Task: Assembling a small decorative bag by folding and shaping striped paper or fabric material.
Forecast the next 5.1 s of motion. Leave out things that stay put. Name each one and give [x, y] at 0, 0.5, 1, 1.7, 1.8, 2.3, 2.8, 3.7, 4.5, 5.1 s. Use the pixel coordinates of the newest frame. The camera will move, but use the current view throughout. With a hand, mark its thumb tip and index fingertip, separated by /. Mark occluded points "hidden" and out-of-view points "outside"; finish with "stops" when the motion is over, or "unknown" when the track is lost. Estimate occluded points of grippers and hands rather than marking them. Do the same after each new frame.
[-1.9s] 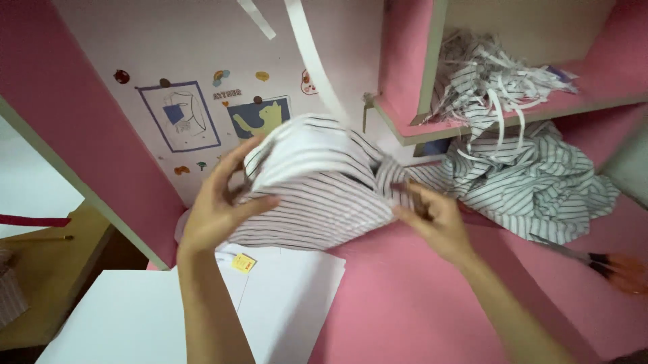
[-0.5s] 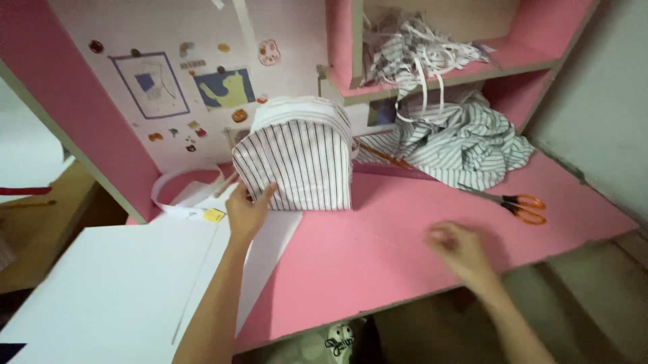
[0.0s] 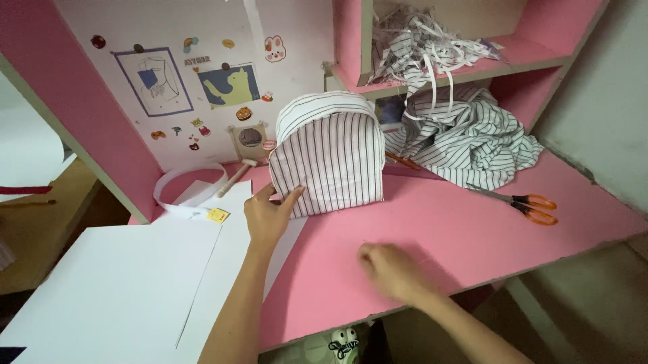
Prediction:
striped fabric bag: [328, 156] [330, 163] [348, 173] [407, 182] [421, 186] [436, 189] [429, 197] [443, 206] [434, 198] [429, 200]
needle with white thread: hidden [347, 330] [351, 349] [388, 334] [401, 322] [432, 280] [425, 295] [388, 221] [476, 308] [481, 309]
left hand: [301, 192]/[284, 195] [297, 200]/[262, 193] [289, 227]/[283, 220] [324, 199]/[328, 190] [343, 198]/[346, 184] [372, 194]/[369, 185] [357, 243]/[361, 239] [405, 180]/[402, 183] [384, 172]/[385, 173] [371, 173]/[375, 176]
right hand: [366, 267]/[365, 270] [358, 363]/outside [408, 290]/[404, 277] [391, 203]/[415, 181] [392, 201]/[417, 184] [428, 183]/[431, 166] [414, 227]/[414, 216] [386, 215]/[380, 212] [509, 345]/[504, 350] [547, 339]/[537, 325]

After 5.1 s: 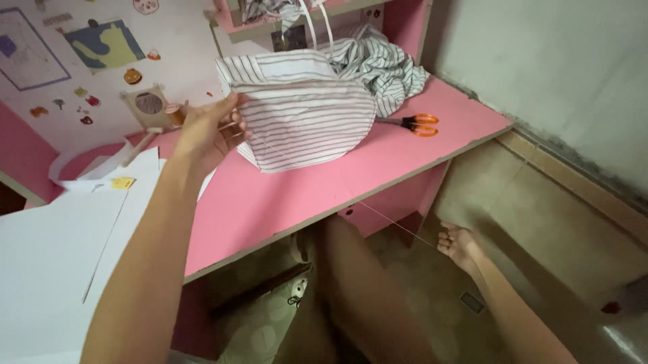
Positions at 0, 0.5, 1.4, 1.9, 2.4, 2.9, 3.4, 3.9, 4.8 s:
striped fabric bag: [299, 113] [295, 110] [292, 128] [283, 130] [285, 134] [285, 134] [285, 134] [266, 126] [223, 69]
needle with white thread: [397, 224] hidden hidden [392, 212] [395, 206] [401, 198] [367, 195] [305, 95] [239, 37]
left hand: [236, 93]/[246, 99] [276, 170]/[284, 174] [241, 95]/[247, 112] [198, 104]/[212, 124] [214, 141]/[226, 151] [222, 168]/[231, 174] [164, 144]/[173, 136] [245, 127]/[216, 56] [188, 34]/[191, 28]
right hand: [447, 234]/[441, 226] [445, 186]/[464, 171] [337, 189]/[329, 196] [430, 219]/[423, 224] [462, 200]/[461, 200] [474, 181]/[470, 176] [421, 108]/[417, 107] [300, 86]/[292, 81] outside

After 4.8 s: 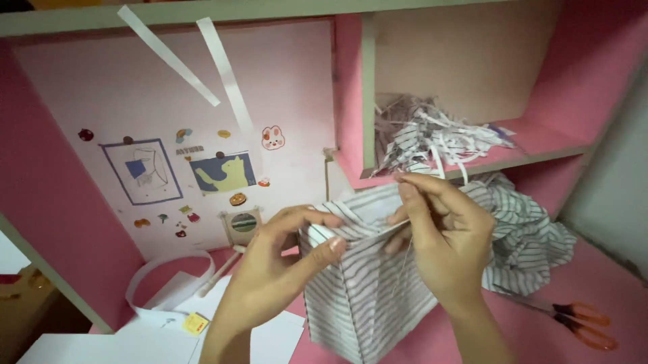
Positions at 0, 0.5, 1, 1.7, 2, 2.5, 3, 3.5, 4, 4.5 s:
striped fabric bag: [370, 278] [346, 289] [326, 284] [309, 293] [331, 299] [358, 304] [367, 287] [341, 285] [360, 286] [352, 280]
needle with white thread: [407, 253] [370, 232] [344, 222] [349, 263] [352, 285] [361, 255] [386, 237] [368, 228] [349, 219] [359, 229]
left hand: [340, 238]/[341, 224] [308, 220]/[301, 228] [286, 228]/[290, 213] [258, 229]/[266, 220] [289, 232]/[296, 223] [280, 228]/[295, 204] [329, 255]/[332, 225] [332, 235]/[337, 222] [333, 224]/[328, 221] [305, 207]/[301, 210]
right hand: [402, 187]/[393, 176] [357, 212]/[355, 222] [338, 224]/[336, 230] [339, 264]/[335, 276] [337, 252]/[333, 265] [349, 222]/[345, 228] [377, 200]/[373, 210] [382, 209]/[367, 216] [358, 205]/[348, 202] [364, 227]/[354, 223]

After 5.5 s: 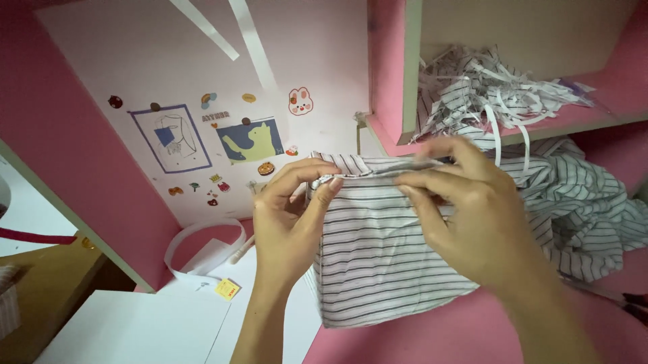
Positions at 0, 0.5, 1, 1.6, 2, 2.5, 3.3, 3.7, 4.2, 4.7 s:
striped fabric bag: [390, 245] [391, 249] [391, 268] [411, 271] [409, 269] [401, 257] [373, 266] [362, 262] [370, 261] [379, 255]
left hand: [336, 179]/[340, 177] [354, 191]/[352, 176] [348, 187]/[351, 182] [358, 198]/[356, 191] [352, 202]/[350, 195] [352, 209]/[349, 196] [339, 205]/[346, 168] [349, 214]/[343, 189] [364, 196]/[351, 196] [365, 209]/[327, 130]
right hand: [405, 187]/[394, 179] [400, 188]/[385, 185] [385, 194]/[373, 187] [387, 193]/[379, 193] [386, 191]/[377, 192] [372, 201]/[363, 198] [378, 193]/[369, 179] [384, 205]/[373, 193] [384, 203]/[374, 195] [431, 167]/[426, 152]

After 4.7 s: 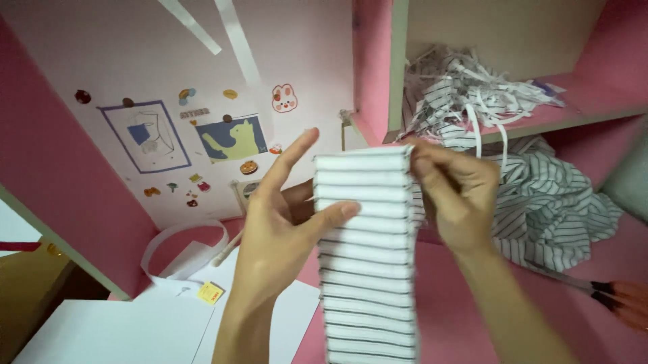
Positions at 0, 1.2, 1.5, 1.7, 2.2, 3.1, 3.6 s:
striped fabric bag: [369, 253] [397, 251] [384, 257] [368, 250] [419, 237] [409, 272] [412, 271]
left hand: [356, 207]/[316, 129] [396, 193]/[352, 142] [344, 173]/[346, 184] [351, 186]/[337, 147] [348, 199]/[347, 190] [353, 192]/[345, 195] [354, 194]/[349, 196]
right hand: [418, 165]/[412, 150] [414, 155]/[408, 145] [392, 168]/[387, 154] [383, 175]/[376, 167] [378, 196]/[369, 186] [370, 206]/[367, 224] [373, 202]/[364, 216]

